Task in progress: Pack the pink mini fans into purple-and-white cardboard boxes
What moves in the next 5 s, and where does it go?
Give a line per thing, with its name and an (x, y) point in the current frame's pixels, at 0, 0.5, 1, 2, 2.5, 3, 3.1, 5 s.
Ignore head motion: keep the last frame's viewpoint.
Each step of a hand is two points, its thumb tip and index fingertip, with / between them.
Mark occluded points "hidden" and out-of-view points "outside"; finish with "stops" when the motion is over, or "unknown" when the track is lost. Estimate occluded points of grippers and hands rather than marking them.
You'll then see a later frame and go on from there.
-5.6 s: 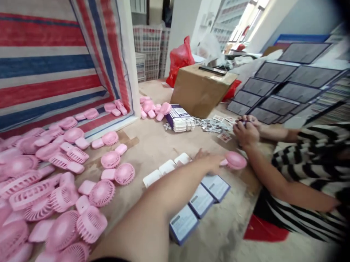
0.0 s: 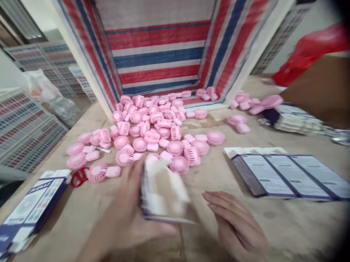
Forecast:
purple-and-white cardboard box: (164, 191) (217, 212) (203, 209) (197, 222) (195, 227) (196, 228) (187, 225) (288, 185)
pink mini fan: (177, 164) (177, 164) (177, 164) (154, 179) (175, 191) (225, 223) (198, 218) hidden
left hand: (167, 220)/(145, 159) (239, 205)/(238, 193) (238, 212)/(236, 214) (164, 185)/(154, 170) unknown

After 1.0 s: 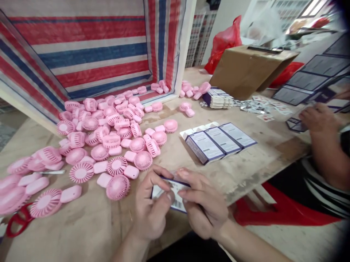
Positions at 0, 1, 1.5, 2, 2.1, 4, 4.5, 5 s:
purple-and-white cardboard box: (171, 195) (170, 207) (170, 213) (170, 214) (163, 215) (220, 151) stops
purple-and-white cardboard box: hidden hidden hidden hidden hidden outside (175, 207) (190, 197)
pink mini fan: (115, 186) (118, 186) (133, 192) (164, 204) (161, 206) hidden hidden hidden
left hand: (171, 193)/(171, 195) (129, 190)/(118, 177) unknown

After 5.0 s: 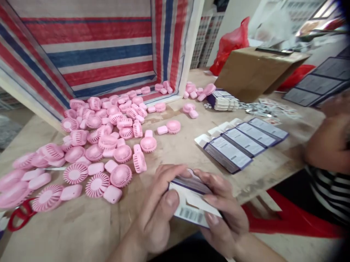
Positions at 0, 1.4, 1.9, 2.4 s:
purple-and-white cardboard box: (192, 200) (181, 197) (196, 204) hidden
pink mini fan: (139, 160) (140, 157) (156, 168) (185, 189)
left hand: (177, 199)/(191, 173) (140, 155)/(138, 150) unknown
right hand: (206, 210)/(201, 199) (180, 206)/(181, 186) (178, 207)/(177, 189) unknown

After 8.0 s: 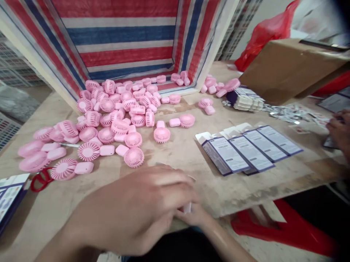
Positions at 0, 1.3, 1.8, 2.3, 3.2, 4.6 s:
purple-and-white cardboard box: (187, 204) hidden (213, 149) stops
purple-and-white cardboard box: hidden outside (145, 172) (163, 191) (184, 188) hidden
pink mini fan: (131, 156) (131, 156) (131, 156) (131, 156) (131, 156) (133, 163)
left hand: (167, 203)/(196, 211) (21, 207)/outside (136, 215)/(104, 154) (168, 189)/(156, 173) (182, 180)/(180, 164) (139, 166)/(135, 164)

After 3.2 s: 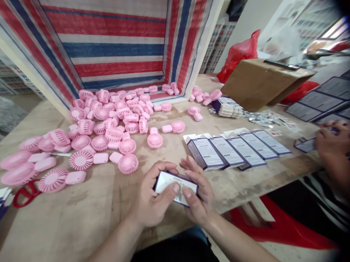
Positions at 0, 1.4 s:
pink mini fan: (126, 163) (128, 170)
left hand: (173, 181)/(172, 167) (133, 173)/(130, 171)

